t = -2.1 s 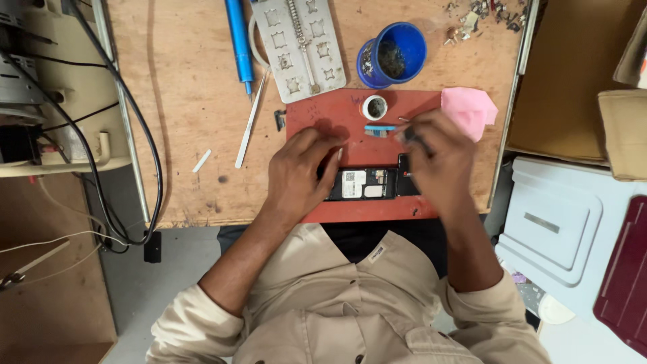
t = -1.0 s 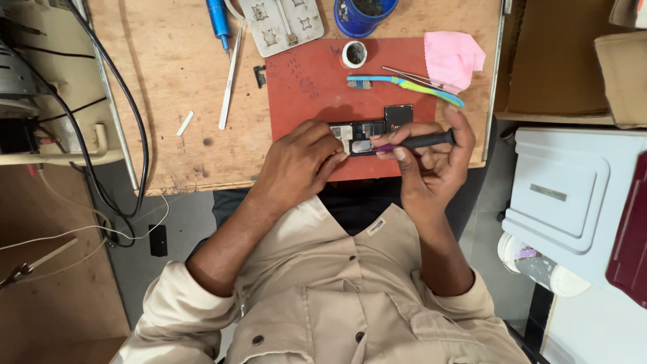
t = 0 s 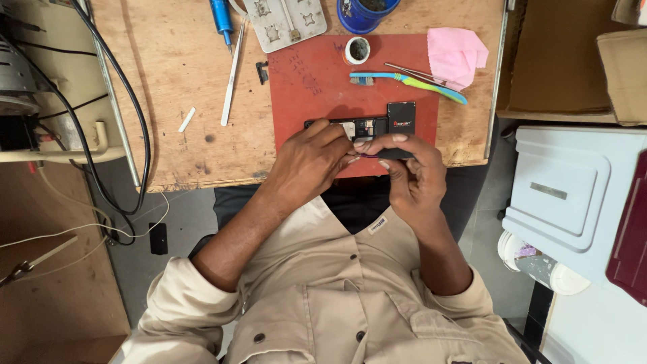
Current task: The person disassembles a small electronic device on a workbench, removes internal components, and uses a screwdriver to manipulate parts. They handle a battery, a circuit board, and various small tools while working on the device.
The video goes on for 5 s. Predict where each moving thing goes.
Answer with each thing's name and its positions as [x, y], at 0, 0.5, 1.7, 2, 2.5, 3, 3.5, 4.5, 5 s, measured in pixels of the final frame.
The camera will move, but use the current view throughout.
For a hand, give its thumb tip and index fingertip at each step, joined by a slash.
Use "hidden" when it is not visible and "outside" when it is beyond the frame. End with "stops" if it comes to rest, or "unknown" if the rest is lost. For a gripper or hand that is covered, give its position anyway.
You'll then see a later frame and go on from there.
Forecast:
black and purple screwdriver: [390, 154] [382, 150] [379, 150] [377, 152] [373, 157] hidden hidden hidden [371, 150]
left hand: [350, 162]/[351, 152] [335, 163]/[350, 148] [325, 160]/[326, 120] [325, 154]/[329, 134] [330, 153]/[329, 137] [330, 152]/[331, 136] [329, 153]/[332, 137] [320, 148]/[304, 115] [321, 145]/[304, 114]
right hand: [387, 155]/[397, 134] [381, 150]/[380, 131] [377, 154]/[378, 133] [372, 156]/[373, 133] [364, 163]/[366, 138] [374, 172]/[362, 151] [366, 163]/[364, 141] [357, 159]/[352, 143] [363, 158]/[371, 141]

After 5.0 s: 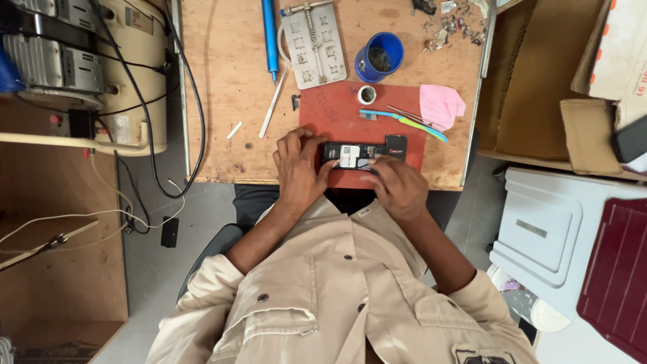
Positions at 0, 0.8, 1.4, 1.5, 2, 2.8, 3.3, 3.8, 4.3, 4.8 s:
black mobile phone with open back: [353, 156] [347, 164] [341, 154] [341, 156] [336, 154] [330, 152] [340, 155] [344, 161] [346, 150] [346, 150]
black and purple screwdriver: [372, 169] [441, 114] stops
small black plastic phone part: [295, 102] [295, 102] [295, 102] [295, 102] [295, 102] [295, 102] [295, 102] [295, 102] [293, 103] [331, 156]
left hand: [334, 164]/[324, 138] [327, 166]/[328, 146] [332, 134]/[334, 127] [335, 136]/[336, 130] [332, 138]/[333, 126] [311, 140]/[308, 135] [320, 149]/[321, 142] [326, 158]/[319, 144] [286, 107]/[290, 95] [324, 152]/[326, 149]
right hand: [366, 176]/[373, 163] [428, 133]/[427, 109] [389, 169]/[400, 131] [386, 171]/[399, 139] [397, 152]/[395, 134] [396, 182]/[399, 178] [385, 169]/[385, 165] [406, 147]/[406, 142] [410, 151]/[409, 144] [355, 172]/[359, 158]

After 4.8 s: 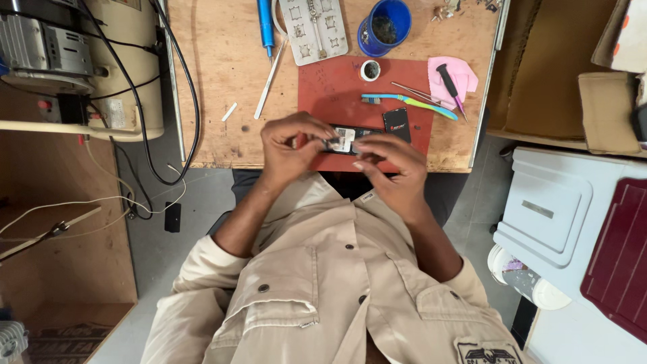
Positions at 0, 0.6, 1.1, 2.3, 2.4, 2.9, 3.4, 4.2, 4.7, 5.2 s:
small black plastic phone part: [332, 143] [335, 167] [337, 152] [318, 147] [318, 148] [318, 151] [320, 149] stops
left hand: [325, 138]/[326, 135] [328, 162]/[329, 159] [326, 155]/[323, 147] [310, 155]/[313, 142] [310, 156]/[313, 143] [314, 157]/[315, 146] [315, 155]/[313, 152] [320, 154]/[324, 145] [316, 145]/[316, 144] [307, 146]/[309, 141]
right hand: [357, 160]/[361, 145] [341, 165]/[340, 155] [337, 165]/[337, 135] [330, 155]/[325, 151] [328, 156]/[325, 151] [326, 156]/[325, 148] [326, 154]/[326, 142] [328, 153]/[326, 147] [328, 157]/[331, 143] [330, 156]/[333, 145]

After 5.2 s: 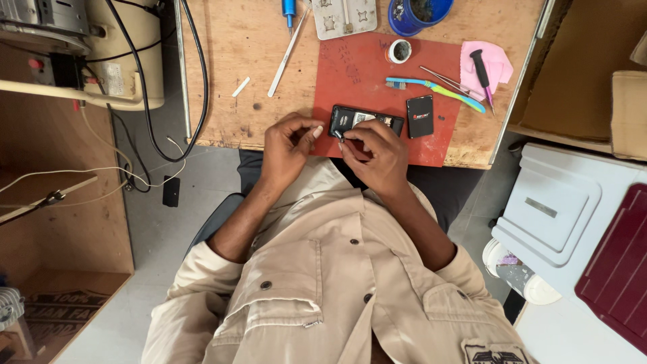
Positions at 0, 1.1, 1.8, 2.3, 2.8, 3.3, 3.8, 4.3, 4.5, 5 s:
left hand: [319, 131]/[322, 125] [327, 138]/[329, 127] [327, 144]/[330, 134] [327, 145]/[331, 131] [328, 149]/[332, 137] [324, 143]/[329, 130] [327, 143]/[329, 136] [333, 133]/[328, 130] [334, 131]/[327, 131] [331, 127]/[326, 132]
right hand: [343, 144]/[349, 132] [337, 140]/[339, 132] [338, 143]/[339, 135] [335, 143]/[337, 126] [340, 142]/[337, 133] [336, 139]/[337, 128] [336, 136]/[340, 128] [350, 135]/[349, 123] [350, 132]/[349, 122] [343, 137]/[349, 128]

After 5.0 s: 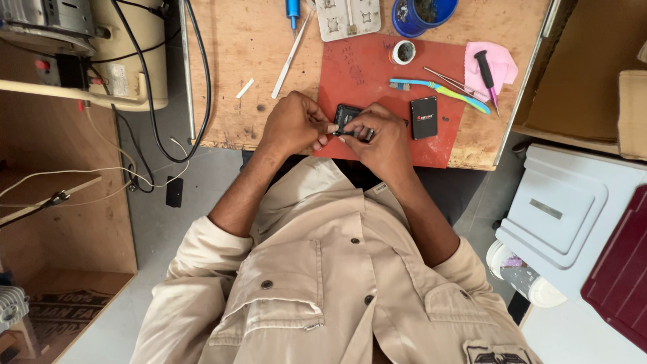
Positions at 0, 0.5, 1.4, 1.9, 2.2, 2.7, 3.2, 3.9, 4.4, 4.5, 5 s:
black mobile phone with open back: [364, 122] [370, 120] [370, 120] [370, 120] [362, 125] [366, 120] [365, 167] [359, 181] [363, 150] [357, 135] [349, 119]
black and purple screwdriver: [488, 79] [488, 79] [488, 79] [488, 79] [488, 79] [488, 79] [488, 79] [488, 79] [488, 79] [488, 79] [526, 77]
left hand: [331, 127]/[326, 133] [331, 130]/[327, 132] [330, 131]/[325, 134] [333, 126]/[325, 127] [323, 130]/[326, 122] [352, 121]/[355, 91] [354, 165]/[360, 100] [353, 170]/[370, 132] [371, 147]/[377, 124] [371, 136]/[377, 115] [370, 146]/[378, 116]
right hand: [343, 137]/[349, 129] [342, 139]/[343, 129] [342, 143]/[342, 134] [343, 138]/[347, 132] [347, 143]/[352, 108] [352, 134]/[369, 94] [371, 157]/[369, 140] [377, 163]/[370, 151] [409, 133]/[403, 126] [452, 106]/[454, 99] [508, 79]/[532, 65]

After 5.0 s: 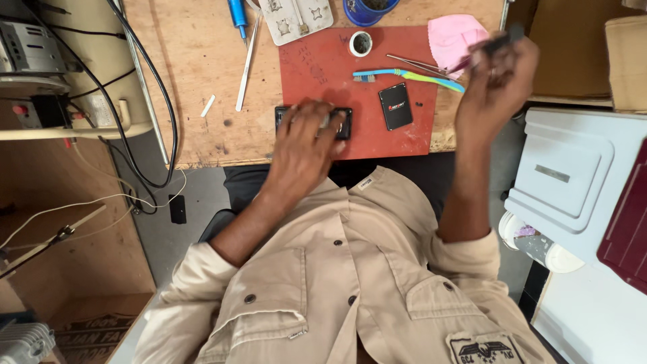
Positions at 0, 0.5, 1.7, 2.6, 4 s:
black and purple screwdriver: [485, 51] [375, 99] [357, 105] [364, 102] hidden
left hand: [340, 147]/[341, 115] [344, 163]/[342, 122] [339, 159]/[341, 122] stops
right hand: [471, 54]/[492, 36] [375, 102]/[399, 68] [347, 114]/[352, 92] [358, 109]/[362, 77] [360, 116]/[345, 96]

